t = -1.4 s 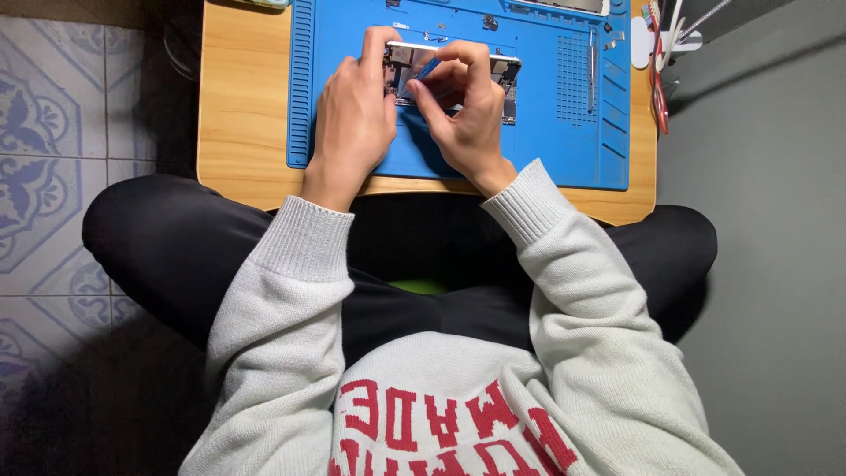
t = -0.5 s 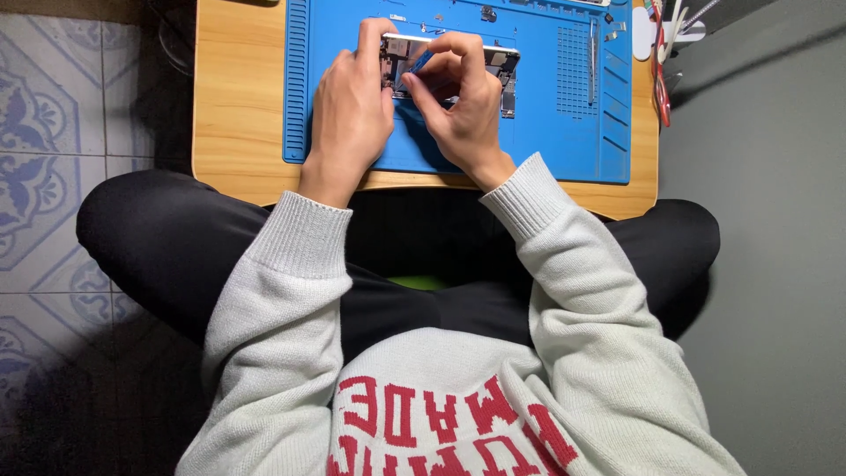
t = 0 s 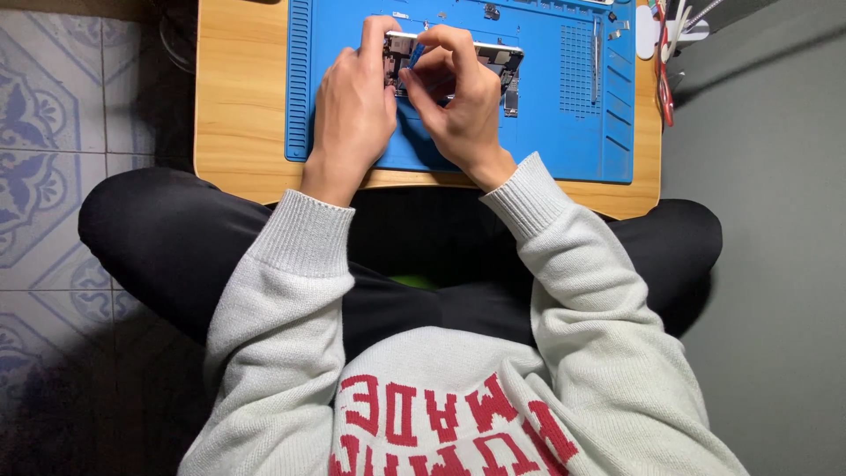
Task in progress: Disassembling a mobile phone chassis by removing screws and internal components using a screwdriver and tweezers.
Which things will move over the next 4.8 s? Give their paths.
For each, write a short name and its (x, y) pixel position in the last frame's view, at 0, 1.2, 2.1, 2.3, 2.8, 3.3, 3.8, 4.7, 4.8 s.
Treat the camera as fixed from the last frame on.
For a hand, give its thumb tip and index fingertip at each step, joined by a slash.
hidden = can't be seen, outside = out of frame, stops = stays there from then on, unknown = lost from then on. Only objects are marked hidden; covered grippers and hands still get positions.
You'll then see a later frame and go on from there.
left hand: (388, 84)/(391, 33) (372, 87)/(393, 36) (370, 87)/(394, 27) (366, 83)/(392, 24) (366, 84)/(395, 24) (367, 85)/(394, 26) (365, 84)/(395, 27) (374, 75)/(397, 24) (374, 74)/(394, 20)
right hand: (405, 70)/(423, 47) (394, 37)/(405, 41) (398, 38)/(400, 30) (391, 34)/(398, 38) (393, 38)/(399, 38) (393, 41)/(400, 44) (394, 43)/(407, 48) (390, 57)/(406, 50) (401, 51)/(410, 40)

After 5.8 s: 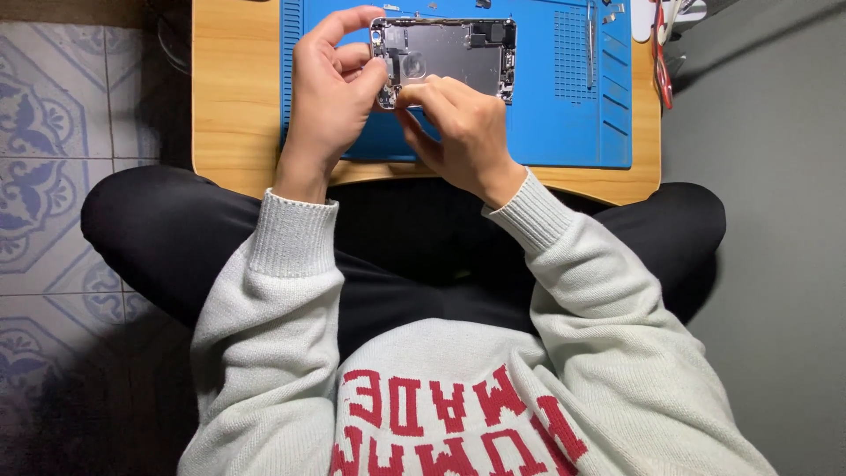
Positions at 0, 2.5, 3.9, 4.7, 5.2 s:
silver phone chassis: (443, 61) (419, 73) (428, 80) stops
left hand: (379, 65)/(387, 20) (350, 63)/(355, 19) (381, 111)/(375, 108) (373, 104)/(371, 107) (378, 104)/(373, 102)

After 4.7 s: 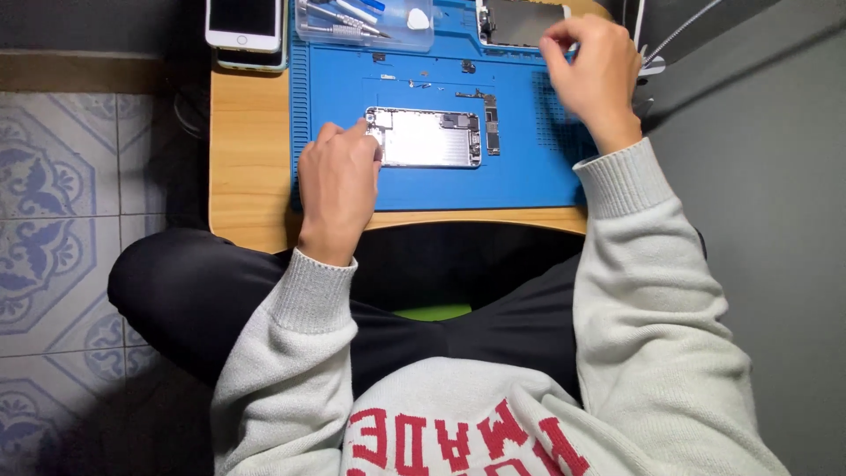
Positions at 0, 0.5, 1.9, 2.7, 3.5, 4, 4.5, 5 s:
metal tweezers: hidden hidden (577, 83) (569, 84) (485, 152) (502, 143) (499, 151) (492, 161)
left hand: (371, 160)/(369, 163) (375, 160)/(371, 159) (385, 160)/(373, 156) (393, 146)/(383, 140) (428, 148)/(427, 150) (423, 145)/(423, 148) (427, 142)/(428, 143) (432, 141)/(432, 139)
right hand: (545, 36)/(541, 44) (571, 88)/(562, 76) (550, 77)/(550, 87) (539, 79)/(537, 85) (452, 155)/(452, 146) (468, 141)/(470, 134) (465, 145)/(464, 139) (461, 153)/(459, 150)

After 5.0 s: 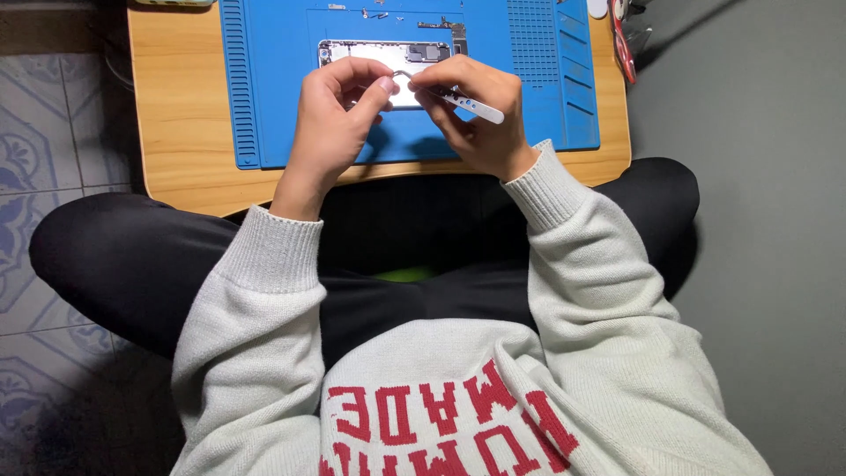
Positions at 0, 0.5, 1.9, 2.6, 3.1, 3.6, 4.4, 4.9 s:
metal tweezers: (453, 98) (452, 99) (448, 102) (452, 101) (454, 101) (455, 75) (440, 79) (436, 81)
left hand: (391, 80)/(392, 78) (390, 80)/(392, 79) (394, 85)/(395, 85) (393, 87)/(395, 89) (394, 85)/(395, 91) (364, 99)/(350, 55) (359, 109)/(353, 25) (342, 96)/(365, 27)
right hand: (418, 90)/(416, 86) (414, 94)/(414, 89) (414, 93)/(411, 95) (415, 98)/(415, 94) (419, 102)/(416, 94) (427, 74)/(423, 69) (413, 78)/(408, 83) (407, 82)/(404, 85)

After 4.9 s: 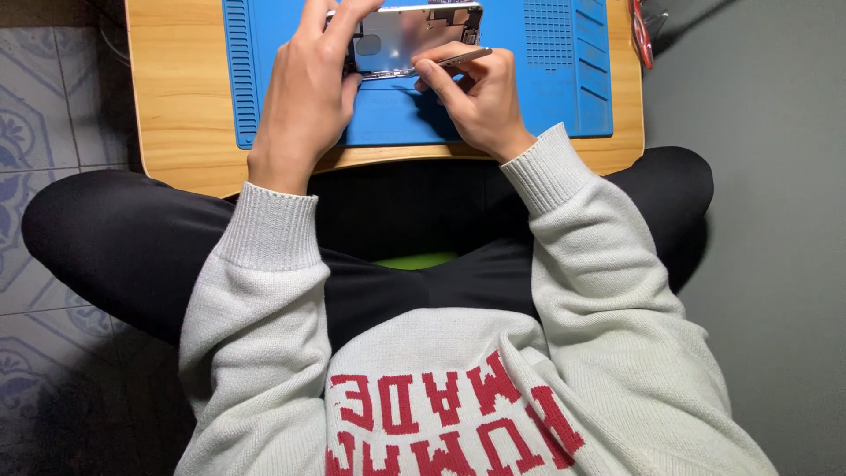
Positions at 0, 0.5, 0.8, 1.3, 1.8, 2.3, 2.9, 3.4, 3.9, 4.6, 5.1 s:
metal tweezers: (448, 61) (449, 61) (450, 62) (433, 51) (405, 50) (403, 50) (405, 52) (401, 58) (403, 66) (399, 74) (401, 74)
left hand: (348, 75)/outside (333, 72)/outside (344, 74)/outside (326, 73)/outside stops
right hand: (418, 61)/(414, 64) (418, 60)/(413, 65) (419, 61)/(414, 66) (398, 55)/(394, 63) (372, 53)/(369, 63) (369, 56)/(365, 62) (370, 55)/(368, 63) (367, 60)/(367, 67) (373, 60)/(367, 61) (368, 72)/(360, 70) (368, 71)/(361, 71)

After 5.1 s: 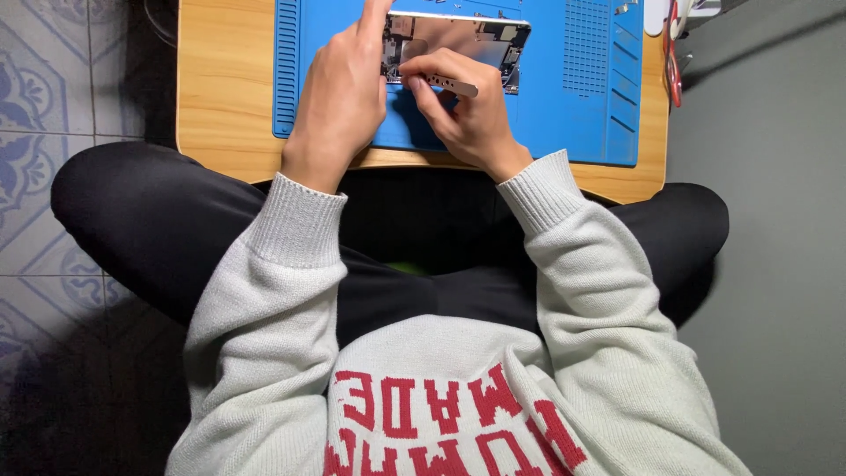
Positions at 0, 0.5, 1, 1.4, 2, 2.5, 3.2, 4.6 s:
metal tweezers: (442, 82) (444, 82) (443, 83) (441, 83) (441, 83) (443, 84) (470, 79) (617, 20)
right hand: (410, 75)/(403, 74) (412, 74)/(405, 73) (412, 75)/(404, 74) (411, 76)/(403, 75) (411, 77)/(405, 75) (413, 77)/(404, 75) (442, 69)/(437, 62) (604, 31)/(610, 10)

